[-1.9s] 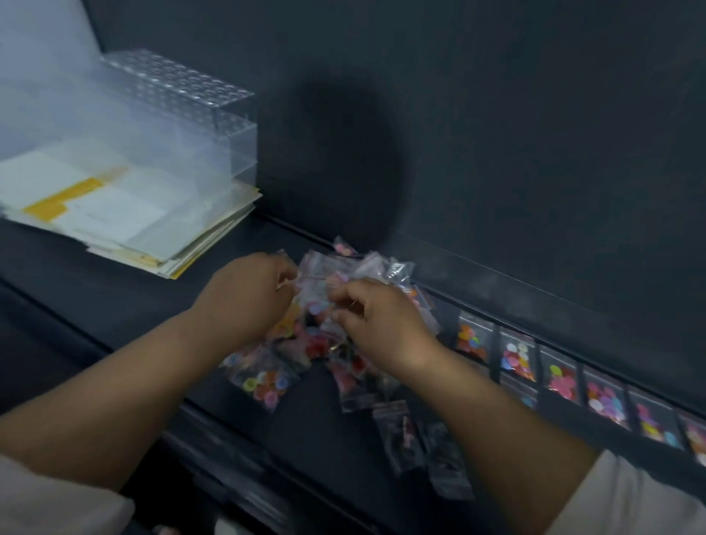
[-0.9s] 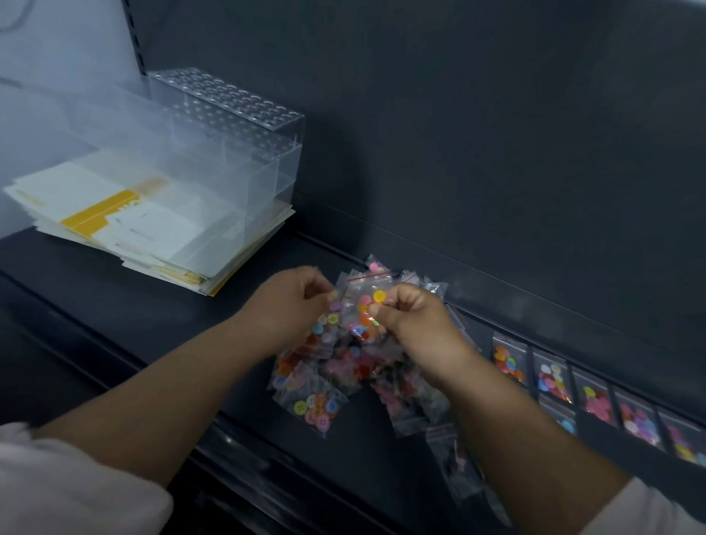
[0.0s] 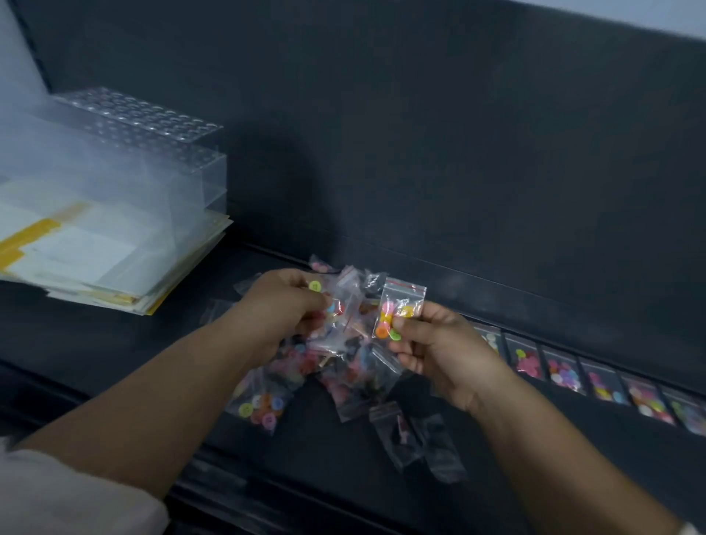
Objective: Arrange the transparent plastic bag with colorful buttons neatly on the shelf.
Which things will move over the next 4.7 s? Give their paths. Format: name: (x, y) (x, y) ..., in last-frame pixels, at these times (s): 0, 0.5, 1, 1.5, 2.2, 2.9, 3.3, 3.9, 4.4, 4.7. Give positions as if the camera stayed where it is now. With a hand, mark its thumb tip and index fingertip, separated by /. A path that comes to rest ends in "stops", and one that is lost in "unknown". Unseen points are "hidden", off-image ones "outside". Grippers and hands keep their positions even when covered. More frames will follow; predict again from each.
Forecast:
clear bag of mostly orange buttons: (397, 312) (552, 398) (549, 414) (541, 414) (535, 412) stops
clear bag of mixed color buttons: (331, 298) (436, 320) (479, 343) (498, 353) (583, 382) (588, 428) (578, 423) stops
left hand: (330, 301)/(330, 290) (433, 311)/(427, 312) (478, 334)/(473, 337) (500, 343)/(497, 346) (581, 391)/(572, 383) (564, 410)/(550, 407) (547, 415)/(541, 411) (538, 414)/(515, 399) (328, 396)/(312, 379) (220, 383)/(223, 362)
right hand: (387, 321)/(391, 315) (547, 400)/(557, 407) (566, 412)/(574, 405) (547, 421)/(532, 402) (583, 391)/(589, 392) (605, 435)/(592, 419) (588, 425)/(571, 408) (563, 410)/(545, 387) (379, 408)/(367, 378) (283, 400)/(291, 384)

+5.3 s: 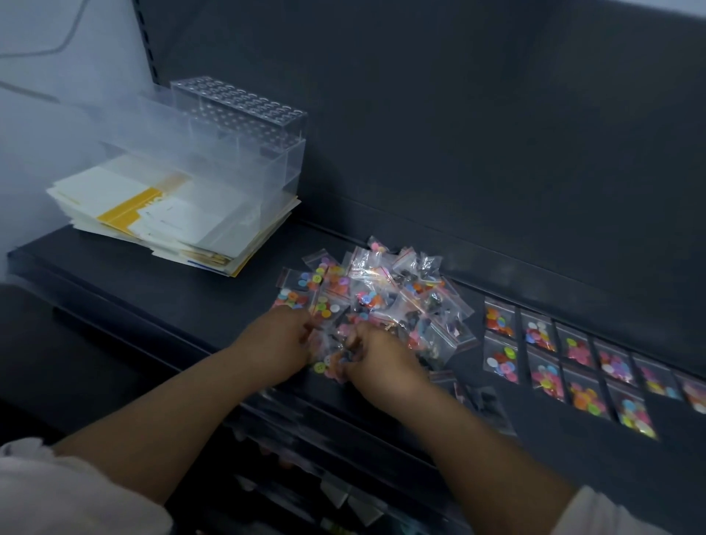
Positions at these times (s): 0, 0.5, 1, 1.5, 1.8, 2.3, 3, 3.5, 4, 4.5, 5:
clear bag of mixed color buttons: (332, 359) (379, 336) (426, 330) (566, 383) (684, 436) (669, 433) (685, 433) (676, 433) stops
clear bag of mixed color buttons: hidden (322, 349) (332, 322) (493, 354) (578, 376) (622, 392) (679, 414) outside outside stops
left hand: (320, 343)/(320, 326) (320, 340)/(327, 332) (327, 313)/(321, 313) (499, 367)/(505, 334) (587, 388)/(592, 360) (631, 410)/(638, 384) (686, 428)/(695, 401) outside outside outside (607, 397)/(558, 350)
right hand: (338, 362)/(345, 353) (392, 348)/(396, 338) (409, 355)/(421, 343) (569, 391)/(578, 390) (700, 444)/outside outside outside outside outside outside (618, 393)/(607, 353)

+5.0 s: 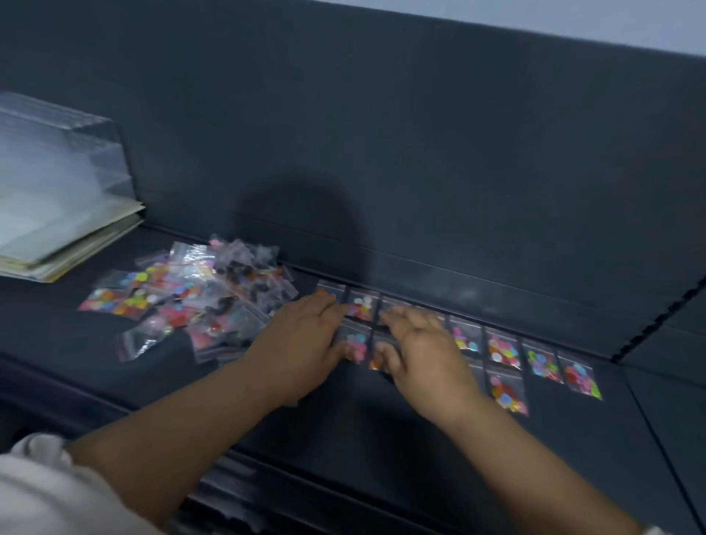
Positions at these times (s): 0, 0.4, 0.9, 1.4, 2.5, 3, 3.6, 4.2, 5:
clear bag of yellow and orange buttons: (137, 302) (137, 302) (137, 302) (137, 302) (137, 302) (137, 302) (137, 299) (306, 315) (564, 418)
clear bag of mixed color buttons: (105, 298) (105, 298) (105, 292) (114, 297) (145, 254) (91, 267) (61, 275) (245, 281) (491, 349)
left hand: (354, 347)/(339, 314) (195, 314)/(197, 277) (94, 293)/(90, 290) (116, 297)/(115, 271) (147, 258)/(142, 248) (98, 278)/(95, 270) (75, 282)/(70, 275) (255, 280)/(247, 276) (473, 343)/(475, 343)
right hand: (381, 345)/(383, 312) (227, 327)/(234, 297) (124, 305)/(139, 301) (144, 289)/(149, 264) (202, 277)/(191, 269) (164, 290)/(169, 300) (162, 286)/(153, 286) (312, 300)/(321, 289) (584, 398)/(576, 379)

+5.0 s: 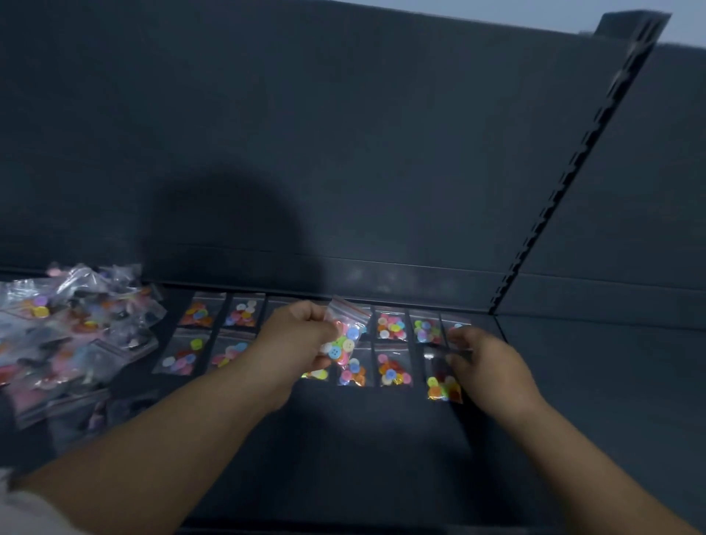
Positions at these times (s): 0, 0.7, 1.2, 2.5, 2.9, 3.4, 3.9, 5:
clear bag of mixed color buttons: (343, 332) (377, 336) (425, 348) (465, 372) (466, 373) (461, 374) (455, 376) (455, 376)
left hand: (339, 328)/(337, 328) (372, 333)/(373, 333) (425, 344)/(420, 338) (450, 409)/(453, 360) (448, 407)/(456, 357) (394, 364)/(394, 311) (152, 362)/(149, 330) outside
right hand: (454, 355)/(448, 338) (435, 371)/(423, 361) (433, 342)/(435, 346) (471, 378)/(460, 369) (476, 375)/(462, 368) (420, 355)/(416, 327) (216, 348)/(220, 304) outside

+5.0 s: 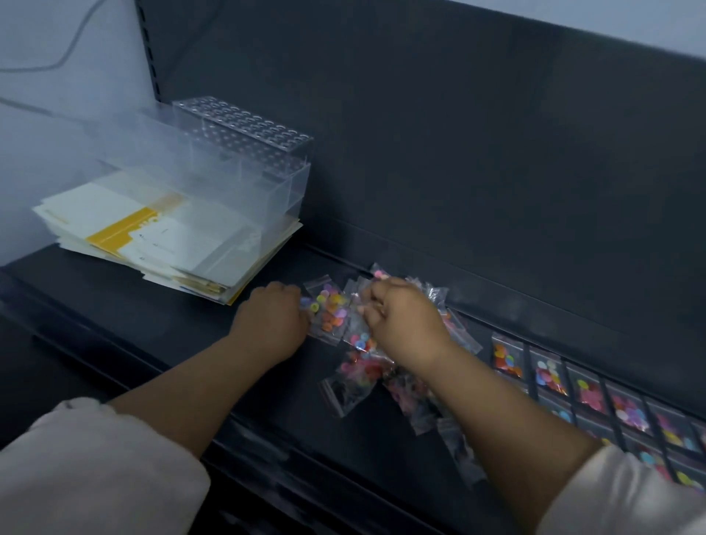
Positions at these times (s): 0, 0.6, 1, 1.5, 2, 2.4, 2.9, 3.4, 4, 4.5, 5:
clear bag of yellow and purple buttons: (323, 293) (326, 294) (328, 290) (444, 309) (598, 467) (488, 460) (512, 466) stops
clear bag of blue and pink buttons: (309, 304) (302, 309) (300, 304) (364, 312) (513, 398) (484, 407) (490, 414) (514, 427) (534, 432) (587, 483) (574, 487)
left hand: (310, 309)/(295, 303) (283, 301)/(282, 302) (283, 293)/(283, 288) (348, 292)/(350, 276) (492, 369)/(507, 352) (461, 379)/(475, 364) (468, 387)/(484, 370) (494, 396)/(507, 380) (511, 399)/(526, 385) (546, 432)/(558, 421) (532, 465)/(528, 463)
right hand: (364, 304)/(365, 302) (329, 291)/(336, 284) (324, 285)/(330, 282) (434, 309)/(450, 303) (595, 458)/(603, 465) (491, 446)/(505, 455) (528, 454)/(534, 459) (520, 478)/(511, 465) (555, 442)/(542, 437) (579, 477)/(592, 480) (573, 484)/(555, 465)

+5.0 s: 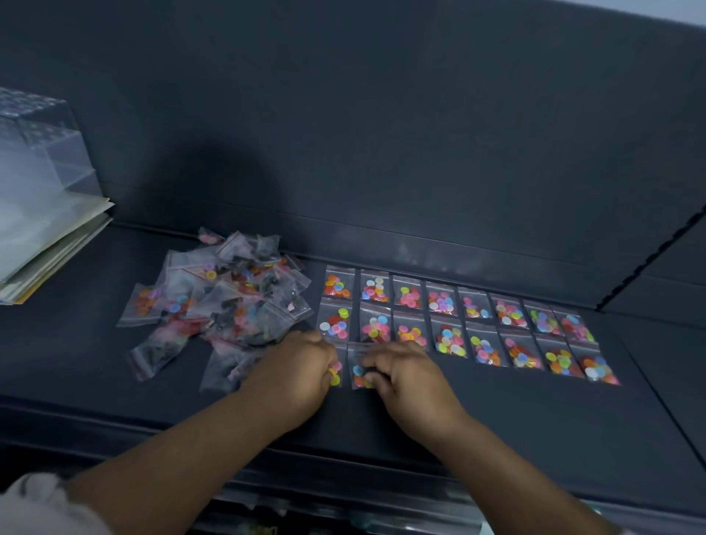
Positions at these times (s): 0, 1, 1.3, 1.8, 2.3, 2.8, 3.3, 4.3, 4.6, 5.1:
clear bag of blue and pink buttons: (362, 368) hidden hidden hidden hidden hidden (376, 375) stops
clear bag of blue and red buttons: hidden hidden hidden (173, 293) (166, 298) (196, 276) (369, 335) (419, 383) (412, 381) (425, 384)
clear bag of orange and purple buttons: (141, 304) (141, 304) (148, 301) (159, 295) (143, 297) (169, 266) (292, 291) (371, 324) (373, 328) (398, 327)
left hand: (333, 363)/(336, 363) (211, 313)/(213, 291) (141, 300)/(138, 294) (155, 293)/(155, 281) (130, 291)/(121, 292) (162, 272)/(165, 261) (282, 293)/(282, 281) (356, 323)/(362, 314) (353, 324)/(362, 320) (388, 340)/(387, 330)
right hand: (366, 367)/(357, 357) (256, 312)/(251, 308) (198, 295)/(196, 284) (171, 298)/(174, 277) (176, 288)/(161, 290) (208, 263)/(213, 263) (363, 323)/(371, 302) (423, 389)/(417, 388) (419, 385)/(408, 380) (429, 350)/(420, 355)

